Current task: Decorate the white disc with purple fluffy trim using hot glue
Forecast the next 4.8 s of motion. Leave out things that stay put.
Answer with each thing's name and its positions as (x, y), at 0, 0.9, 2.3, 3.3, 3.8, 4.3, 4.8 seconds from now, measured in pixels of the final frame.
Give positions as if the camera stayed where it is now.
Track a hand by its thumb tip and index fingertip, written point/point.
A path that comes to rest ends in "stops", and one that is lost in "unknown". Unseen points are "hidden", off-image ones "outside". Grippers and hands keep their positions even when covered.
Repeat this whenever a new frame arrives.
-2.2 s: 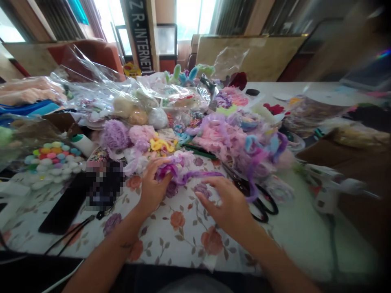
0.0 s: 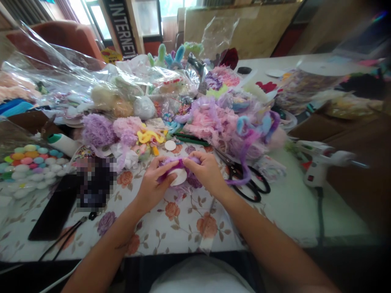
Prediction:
white disc with purple fluffy trim: (177, 174) (177, 174) (176, 172) (180, 179) (182, 188) (183, 193) (183, 192)
left hand: (176, 173)/(178, 160) (175, 171)/(176, 160) (172, 170)/(170, 156) (169, 170)/(175, 163) (174, 176)/(184, 174) (175, 183)/(183, 180) (176, 180)/(180, 178)
right hand: (183, 159)/(190, 168) (182, 161)/(189, 171) (178, 162)/(176, 166) (177, 175)/(189, 176) (179, 187)/(188, 183) (179, 193)/(194, 188) (180, 192)/(193, 186)

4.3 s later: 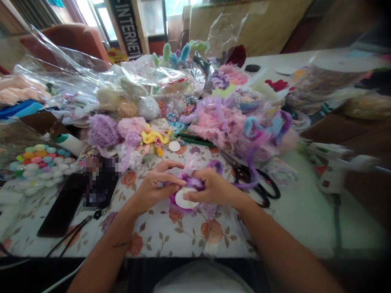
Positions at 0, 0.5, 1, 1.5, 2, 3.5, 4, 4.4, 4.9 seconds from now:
white disc with purple fluffy trim: (187, 196) (187, 195) (188, 196) (188, 198) (188, 199) (187, 198) (187, 192) stops
left hand: (180, 185)/(187, 183) (180, 182)/(185, 181) (180, 183)/(184, 183) (179, 183)/(184, 186) (180, 185)/(184, 189) (181, 186)/(186, 184) (176, 176)/(183, 173) (180, 177)/(180, 169) (178, 178)/(177, 174)
right hand: (184, 196)/(199, 191) (184, 195)/(198, 189) (184, 197)/(202, 190) (184, 198)/(201, 191) (185, 201)/(202, 192) (184, 198)/(201, 190) (184, 192)/(197, 187) (184, 187)/(198, 183) (184, 192)/(202, 188)

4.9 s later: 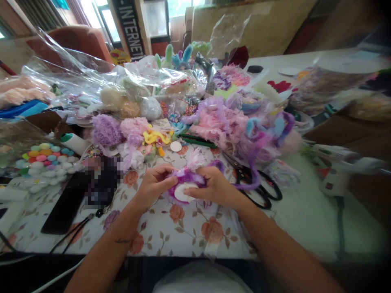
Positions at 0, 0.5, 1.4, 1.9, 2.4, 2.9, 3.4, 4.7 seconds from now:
white disc with purple fluffy trim: (186, 190) (187, 191) (186, 183) (185, 176) (185, 171) stops
left hand: (179, 177)/(178, 174) (179, 180)/(180, 174) (176, 174)/(177, 167) (166, 162)/(174, 156) (179, 175)/(177, 161) (178, 175)/(179, 163) (179, 175)/(179, 161) (180, 174)/(173, 162)
right hand: (185, 191)/(202, 188) (185, 193)/(200, 189) (185, 182)/(194, 180) (184, 175)/(191, 176) (186, 171)/(188, 169) (186, 173)/(186, 166) (186, 173)/(187, 169) (186, 171)/(196, 174)

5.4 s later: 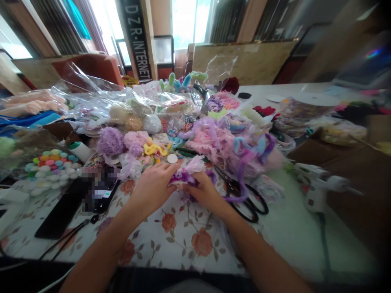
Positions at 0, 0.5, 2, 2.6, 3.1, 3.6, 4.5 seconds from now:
white disc with purple fluffy trim: (182, 180) (182, 181) (186, 179) (185, 181) (187, 182) (186, 182) (172, 169)
left hand: (175, 183)/(182, 165) (178, 184)/(184, 171) (185, 189)/(182, 173) (179, 179)/(181, 173) (178, 177)/(181, 174) (178, 177)/(180, 174) (165, 166)/(164, 164)
right hand: (178, 185)/(181, 185) (177, 185)/(184, 188) (189, 182)/(193, 169) (186, 185)/(191, 176) stops

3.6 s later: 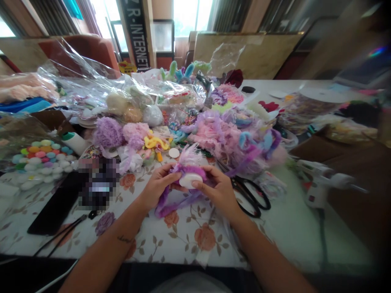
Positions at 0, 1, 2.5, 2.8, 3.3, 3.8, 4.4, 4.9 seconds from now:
white disc with purple fluffy trim: (191, 177) (176, 164) (176, 162) (177, 162) (178, 163) (178, 163) (179, 166) (180, 167)
black-handled scissors: (242, 189) hidden (203, 195) (204, 194) (204, 195) (202, 197) (201, 199) (200, 200)
left hand: (182, 173)/(184, 169) (169, 160)/(166, 158) (171, 165)/(172, 159) (170, 166)/(171, 159) (171, 166)/(173, 161) (172, 167)/(172, 161) (173, 168)/(173, 163) (173, 169)/(173, 164)

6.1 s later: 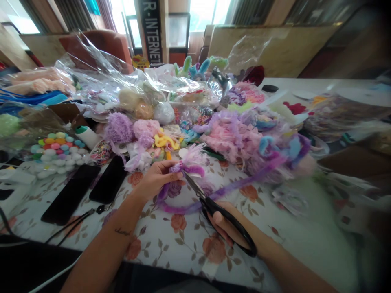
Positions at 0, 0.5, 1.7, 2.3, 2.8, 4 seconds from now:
white disc with purple fluffy trim: (192, 171) (193, 173) (172, 150) (168, 146) (168, 147) (145, 134)
black-handled scissors: (213, 209) (214, 209) (211, 218) (219, 204) (221, 205) (216, 179)
left hand: (185, 174)/(185, 166) (186, 176)/(186, 169) (158, 148)/(156, 147) (145, 145)/(151, 142) (147, 144)/(150, 143) (119, 140)/(123, 130)
right hand: (213, 214)/(219, 224) (215, 214)/(220, 225) (219, 225)/(227, 224) (227, 209)/(225, 206) (236, 218)/(222, 197) (214, 181)/(214, 174)

